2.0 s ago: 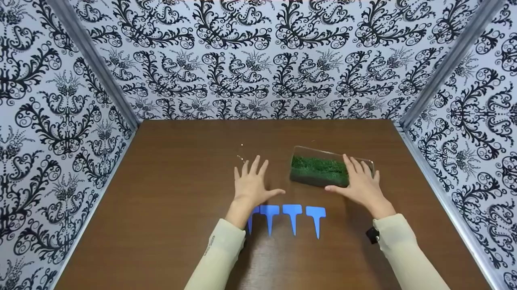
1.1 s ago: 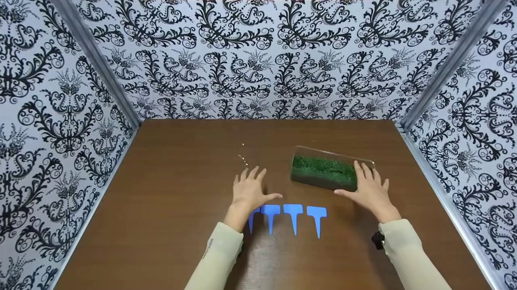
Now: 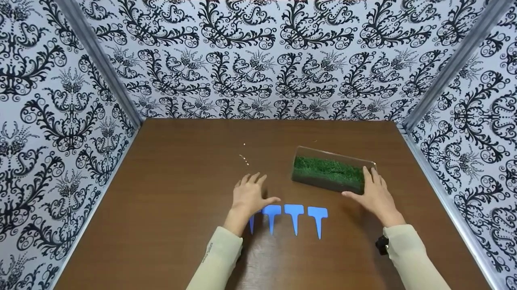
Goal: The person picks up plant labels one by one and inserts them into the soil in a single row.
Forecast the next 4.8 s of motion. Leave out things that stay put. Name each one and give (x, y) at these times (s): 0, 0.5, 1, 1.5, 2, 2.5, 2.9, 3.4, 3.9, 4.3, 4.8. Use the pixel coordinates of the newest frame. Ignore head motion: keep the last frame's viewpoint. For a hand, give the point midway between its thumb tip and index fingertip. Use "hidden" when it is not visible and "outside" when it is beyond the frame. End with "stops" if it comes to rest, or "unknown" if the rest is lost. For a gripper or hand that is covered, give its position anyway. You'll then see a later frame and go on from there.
clear rectangular planter with green moss: (334, 171) (334, 171) (334, 171) (334, 171) (334, 172) (334, 171) (327, 171) (316, 174) (311, 175) stops
right hand: (356, 181) (367, 178) (378, 179) (378, 180) (379, 180) (379, 180) (371, 178) (360, 177) (355, 177) stops

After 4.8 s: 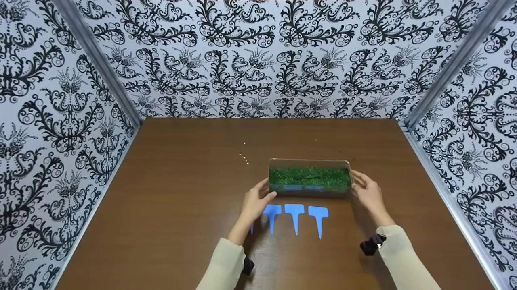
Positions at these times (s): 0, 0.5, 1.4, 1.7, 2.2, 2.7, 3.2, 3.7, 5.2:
left hand: (273, 187) (273, 189) (271, 192) (271, 193) (271, 195) (272, 199) (277, 202) (281, 204) (292, 211)

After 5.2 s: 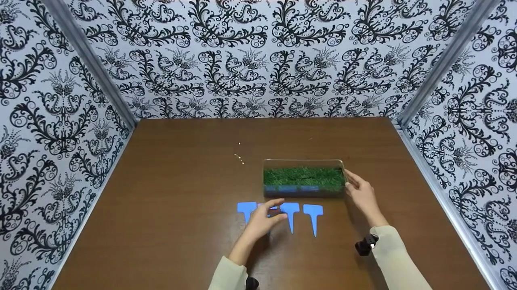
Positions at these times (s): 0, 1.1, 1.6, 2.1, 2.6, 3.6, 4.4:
left hand: (287, 210) (292, 213) (294, 216) (295, 217) (298, 219) (307, 219) (310, 219)

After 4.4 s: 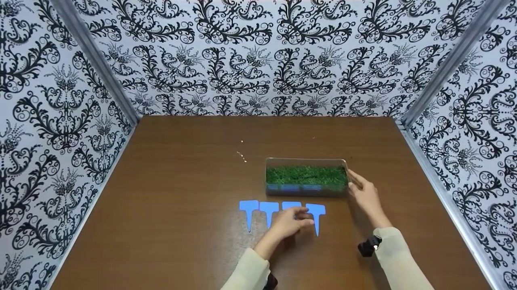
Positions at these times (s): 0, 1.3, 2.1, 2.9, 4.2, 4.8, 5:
blue T-shaped plant label: (316, 213) (317, 213) (316, 212) (319, 214) (329, 208) (326, 201) (324, 196)
left hand: (313, 218) (317, 223) (312, 223) (314, 226) (324, 217) (321, 210) (321, 205)

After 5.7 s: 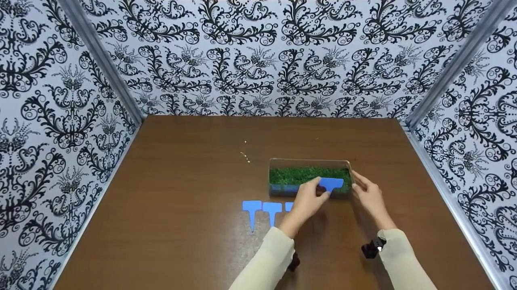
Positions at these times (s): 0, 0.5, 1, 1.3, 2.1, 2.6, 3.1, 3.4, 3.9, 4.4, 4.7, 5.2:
blue T-shaped plant label: (330, 185) (331, 179) (332, 175) (332, 171) (333, 171) (334, 170) (333, 170) (334, 171) stops
left hand: (328, 187) (331, 186) (331, 180) (331, 175) (332, 171) (333, 171) (333, 171) (334, 171) stops

